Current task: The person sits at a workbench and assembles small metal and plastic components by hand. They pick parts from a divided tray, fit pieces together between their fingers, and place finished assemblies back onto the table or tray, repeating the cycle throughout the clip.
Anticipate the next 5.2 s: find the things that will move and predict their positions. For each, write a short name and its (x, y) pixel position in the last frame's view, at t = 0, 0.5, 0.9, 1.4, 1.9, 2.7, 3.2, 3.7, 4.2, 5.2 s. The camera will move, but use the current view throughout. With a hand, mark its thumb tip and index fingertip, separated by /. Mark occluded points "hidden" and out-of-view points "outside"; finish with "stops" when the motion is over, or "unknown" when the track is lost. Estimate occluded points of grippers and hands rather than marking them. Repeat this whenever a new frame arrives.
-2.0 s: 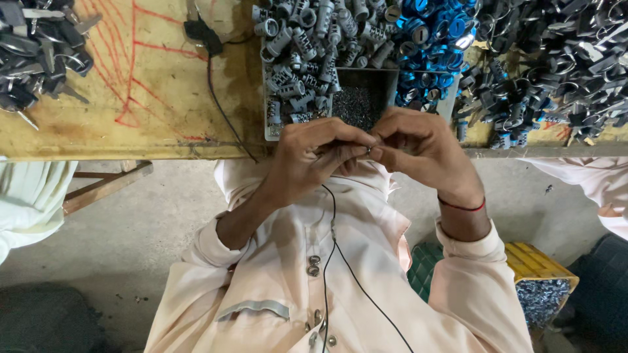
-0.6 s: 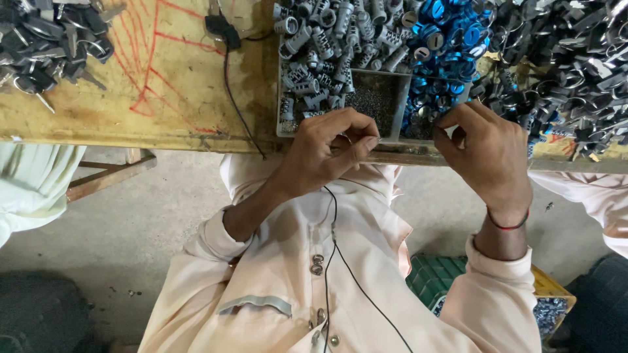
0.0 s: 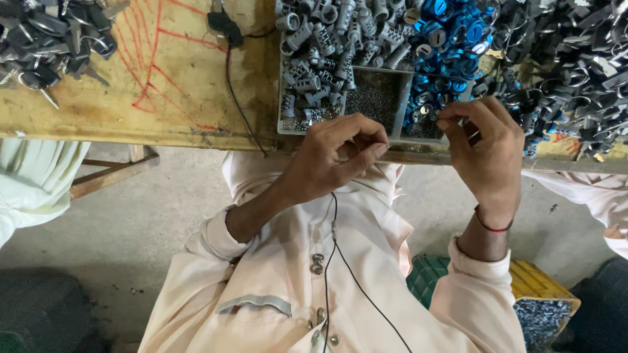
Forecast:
grey lock cylinder: hidden hidden hidden hidden (395, 55) (390, 149) (391, 150) (380, 170) (392, 166) (371, 150)
blue lock cap: hidden hidden hidden hidden hidden hidden hidden hidden (402, 168) (380, 155)
bunch of black-headed keys with lock cylinders: (525, 106) (525, 106) (525, 106) (525, 106) (525, 106) (525, 106) (525, 106) (525, 106) (525, 106) (488, 99)
small metal lock shutter: (387, 145) (399, 136) (422, 144) (443, 133) (377, 161) (380, 144) hidden hidden hidden hidden
left hand: (382, 149)/(381, 142) (389, 136)/(397, 133) (412, 145)/(414, 139) (435, 136)/(437, 135) (367, 159)/(373, 159) (374, 152)/(369, 151) (385, 177)/(383, 144) (376, 183)/(378, 171) (374, 181)/(385, 173) (366, 155)/(383, 143)
right hand: (447, 121)/(448, 118) (405, 144)/(409, 145) (423, 149)/(421, 148) (444, 144)/(455, 128) (392, 63)/(401, 49) (396, 142)/(392, 129) (383, 151)/(390, 133) (438, 108)/(447, 104) (419, 160)/(412, 155) (474, 120)/(481, 110)

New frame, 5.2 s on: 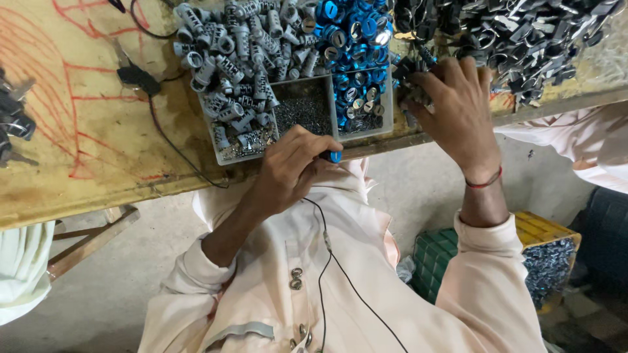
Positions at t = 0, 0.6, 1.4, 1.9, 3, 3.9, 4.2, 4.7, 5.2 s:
blue lock cap: (335, 156) (341, 152) (409, 89) (396, 96) hidden hidden hidden hidden hidden
bunch of black-headed keys with lock cylinders: (417, 78) (410, 79) (440, 77) (425, 86) (598, 70) (463, 70) stops
small metal lock shutter: hidden hidden hidden hidden hidden hidden hidden (275, 144) (315, 134)
left hand: (322, 159)/(332, 145) (336, 159)/(339, 142) (407, 101)/(416, 72) (382, 104)/(398, 76) (350, 167)/(355, 115) (262, 148)/(265, 144) (272, 137)/(276, 138) (276, 151)/(264, 149) (310, 141)/(297, 120)
right hand: (415, 99)/(418, 88) (403, 81)/(411, 74) (449, 90)/(437, 75) (430, 98)/(430, 61) outside (316, 129)/(329, 120) (322, 124)/(332, 115) (314, 123)/(327, 117) (334, 118)/(329, 122)

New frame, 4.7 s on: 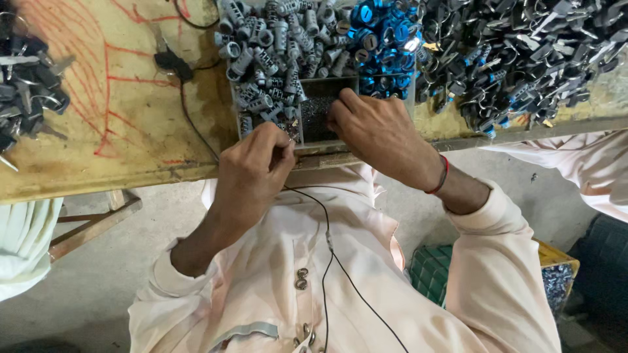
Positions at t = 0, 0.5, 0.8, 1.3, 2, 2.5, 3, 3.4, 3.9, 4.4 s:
small metal lock shutter: (292, 140) (334, 134) (348, 124) (349, 131) (344, 132) (349, 133) (347, 134) (351, 138) (358, 139) (361, 146)
left hand: (293, 147)/(282, 144) (328, 140)/(318, 119) (340, 127)/(344, 118) (339, 134)/(343, 121) (335, 136)/(339, 125) (345, 135)/(339, 127) (346, 138)/(343, 129) (349, 142)/(345, 135) (354, 142)/(355, 135) (352, 149)/(351, 143)
right hand: (331, 124)/(344, 119) (353, 120)/(347, 124) (359, 121)/(351, 125) (356, 129)/(350, 131) (355, 137)/(353, 128) (357, 131)/(370, 107) (393, 124)/(400, 120) (398, 114)/(397, 113) (361, 148)/(368, 145) (364, 149)/(374, 142)

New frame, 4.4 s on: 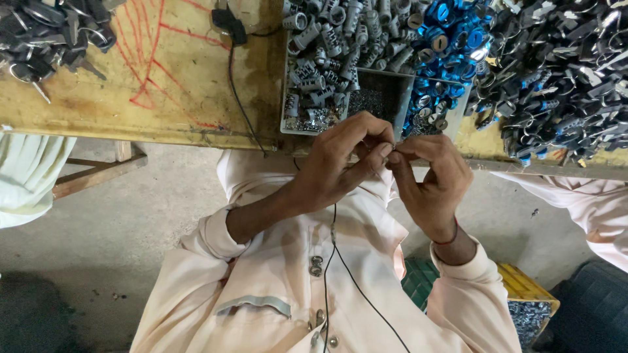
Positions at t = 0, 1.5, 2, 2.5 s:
small metal lock shutter: (394, 147) (385, 157) (390, 162) (382, 163)
grey lock cylinder: hidden hidden (382, 28) (399, 140)
left hand: (386, 149)/(385, 142) (379, 164)/(380, 158) (384, 165)/(385, 161) (374, 161)/(382, 159)
right hand: (393, 151)/(407, 146) (400, 32)/(409, 22) (386, 37)/(396, 24) (389, 153)/(396, 119)

